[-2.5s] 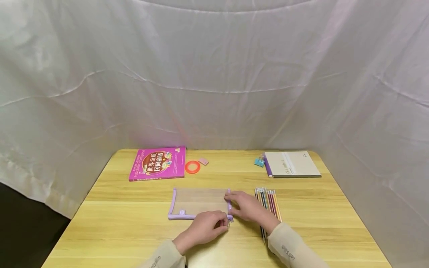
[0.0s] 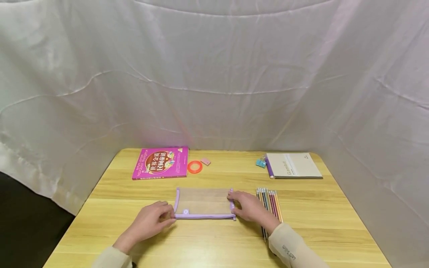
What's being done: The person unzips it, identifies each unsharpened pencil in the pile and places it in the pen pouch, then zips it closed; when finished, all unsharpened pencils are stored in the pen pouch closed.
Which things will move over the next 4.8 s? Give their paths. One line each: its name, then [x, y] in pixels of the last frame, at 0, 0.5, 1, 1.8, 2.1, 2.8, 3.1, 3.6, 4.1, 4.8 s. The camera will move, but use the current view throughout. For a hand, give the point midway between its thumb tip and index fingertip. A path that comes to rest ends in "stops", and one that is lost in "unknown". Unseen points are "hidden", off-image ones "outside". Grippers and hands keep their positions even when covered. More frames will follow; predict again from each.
yellow unsharpened pencil: [280, 214] [280, 214] [280, 214] [280, 214] [283, 215] [283, 214] [282, 214] [284, 215] [277, 204] [248, 196]
left hand: [176, 221] [201, 212] [202, 211] [214, 211] [220, 213] [216, 213] stops
right hand: [231, 203] [246, 197] [281, 195] [280, 203] [280, 200] [281, 200] [281, 200] [281, 200] [278, 186] [253, 178]

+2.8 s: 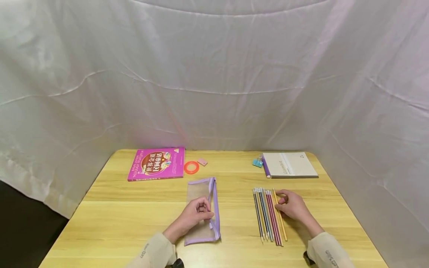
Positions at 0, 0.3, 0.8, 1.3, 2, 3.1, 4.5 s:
yellow unsharpened pencil: [280, 214] [279, 214] [281, 214] [274, 204] [245, 196] [217, 206] hidden
right hand: [278, 199] [278, 200] [278, 200] [275, 186] [250, 178] [221, 189] [218, 190]

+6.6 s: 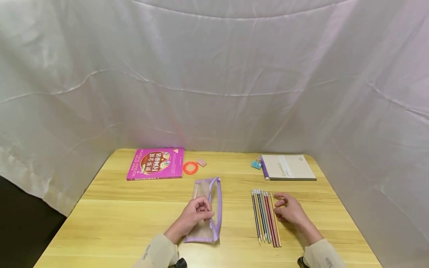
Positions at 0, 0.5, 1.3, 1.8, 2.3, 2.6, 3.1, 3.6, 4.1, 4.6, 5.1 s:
translucent purple-trimmed pen pouch: [204, 211] [205, 211] [204, 211] [204, 211] [204, 210] [205, 209] [207, 209] [207, 209] [206, 209] [208, 207] [209, 202]
yellow unsharpened pencil: [276, 218] [276, 217] [272, 210] [259, 205] [237, 199] [226, 198] [218, 204] [214, 205] [210, 209] hidden hidden
left hand: [213, 213] [213, 213] [213, 213] [213, 213] [213, 212] [213, 210] [213, 208] [213, 207] [212, 207] [211, 205] [206, 201]
right hand: [276, 203] [275, 206] [276, 192] [264, 186] [243, 179] [233, 180] [223, 186] [217, 188] [218, 188] [230, 186] [270, 195]

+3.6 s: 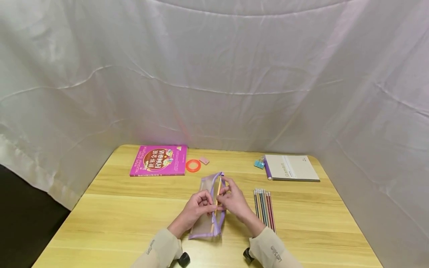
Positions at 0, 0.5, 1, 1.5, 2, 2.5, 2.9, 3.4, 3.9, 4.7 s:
yellow unsharpened pencil: [217, 203] [213, 207] hidden hidden hidden [206, 216] stops
red striped unsharpened pencil: [273, 217] [273, 217] [273, 217] [273, 217] [273, 217] [276, 219] [277, 215] [271, 206] [249, 203] [231, 198]
left hand: [215, 205] [215, 205] [213, 203] [208, 199] [210, 201] [214, 205] stops
right hand: [220, 187] [220, 187] [233, 184] [273, 195] [274, 203] [275, 204] [278, 197] [274, 187] [253, 183] [237, 180]

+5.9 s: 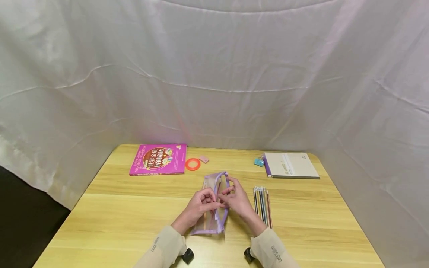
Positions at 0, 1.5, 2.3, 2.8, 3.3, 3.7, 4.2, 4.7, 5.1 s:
red striped unsharpened pencil: [217, 204] hidden [203, 212] [202, 207] stops
left hand: [219, 203] [212, 198] [215, 203] [216, 204] stops
right hand: [224, 186] [271, 199] [271, 200] [272, 199] [271, 200] [272, 204] [273, 203] [275, 201] [275, 200]

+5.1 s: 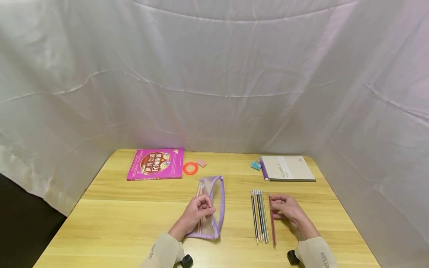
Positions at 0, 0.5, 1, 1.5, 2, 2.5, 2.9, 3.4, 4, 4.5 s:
red striped unsharpened pencil: [272, 219] [252, 208] [229, 199] [220, 205] [218, 206] [217, 206] [203, 214] [203, 214] [200, 212] [200, 213]
right hand: [272, 202] [256, 186] [236, 180] [225, 188] [223, 189] [222, 188] [222, 187] [227, 185] [252, 190] [263, 197]

